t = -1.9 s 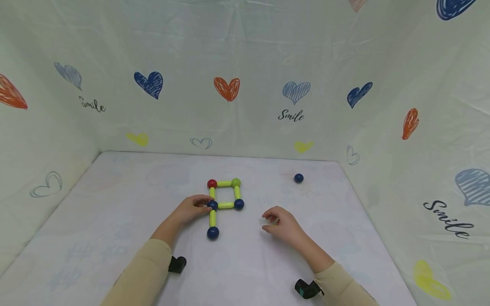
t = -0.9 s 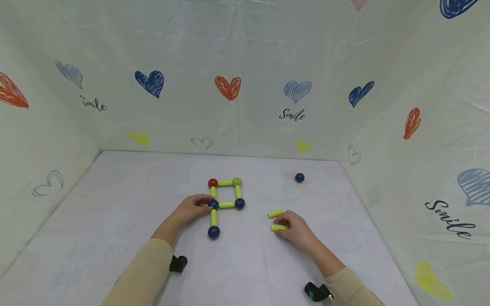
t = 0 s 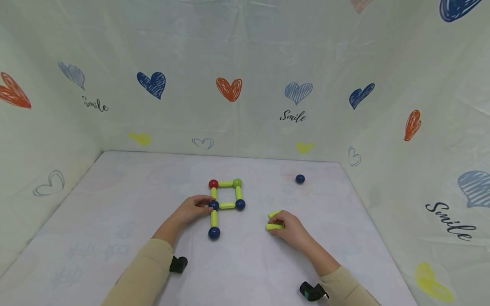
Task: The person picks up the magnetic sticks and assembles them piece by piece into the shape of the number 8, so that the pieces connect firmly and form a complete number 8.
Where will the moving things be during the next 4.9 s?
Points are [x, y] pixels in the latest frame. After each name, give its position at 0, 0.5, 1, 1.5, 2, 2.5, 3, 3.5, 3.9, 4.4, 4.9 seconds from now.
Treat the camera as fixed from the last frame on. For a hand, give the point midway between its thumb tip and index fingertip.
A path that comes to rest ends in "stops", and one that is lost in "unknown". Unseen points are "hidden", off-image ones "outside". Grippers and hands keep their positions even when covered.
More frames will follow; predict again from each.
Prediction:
lime green magnetic stick: [274, 227] [266, 226] [256, 228] [247, 228] [241, 228] [234, 229] [230, 230] stops
right hand: [267, 230] [258, 230] [248, 231] [239, 232] [232, 232] [224, 234] [221, 235] [220, 235] [222, 234] [232, 226] [249, 211]

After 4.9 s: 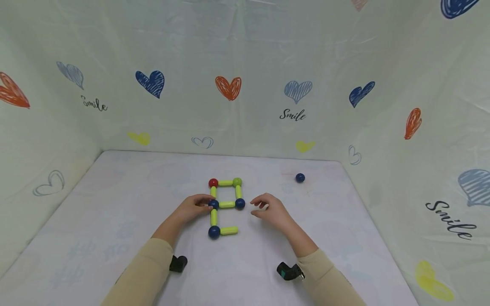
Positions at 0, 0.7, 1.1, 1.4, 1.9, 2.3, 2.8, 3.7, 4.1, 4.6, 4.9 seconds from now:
dark blue magnetic ball: [300, 178] [300, 178] [300, 178] [300, 178] [300, 178] [300, 177] [300, 176] [296, 180] [291, 183] [281, 189] [276, 194]
right hand: [249, 210] [271, 196] [285, 189] [292, 187] [296, 183] [297, 179] [298, 179] [293, 183] [289, 187] [280, 192] [275, 197]

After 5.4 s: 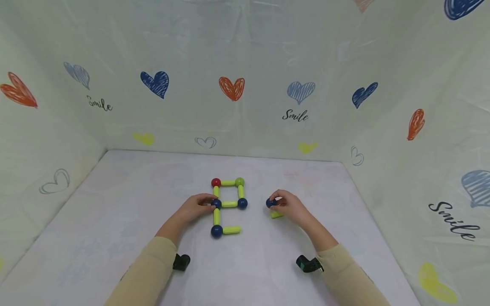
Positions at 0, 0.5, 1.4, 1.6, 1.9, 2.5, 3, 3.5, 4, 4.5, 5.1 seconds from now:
dark blue magnetic ball: [271, 203] [264, 212] [254, 224] [252, 225] [250, 227] stops
right hand: [268, 206] [259, 214] [247, 228] [246, 229] [243, 231] [240, 231] [239, 231] [240, 230] [240, 230] [253, 221] [269, 214]

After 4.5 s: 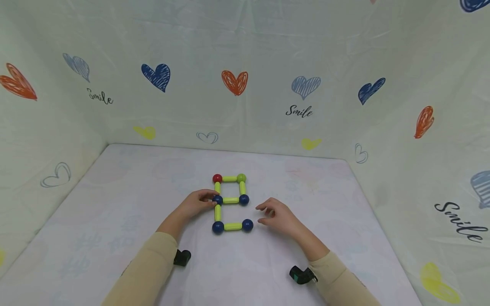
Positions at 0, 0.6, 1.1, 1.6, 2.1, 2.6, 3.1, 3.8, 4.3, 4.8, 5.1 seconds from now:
lime green magnetic stick: [281, 210] [281, 210] [281, 210] [280, 210] [279, 210] [274, 208] [265, 209] [253, 207] [249, 207] stops
right hand: [255, 218] [271, 211] [274, 213] [275, 214] [274, 214] [267, 213] [257, 213] [247, 207] [243, 204] stops

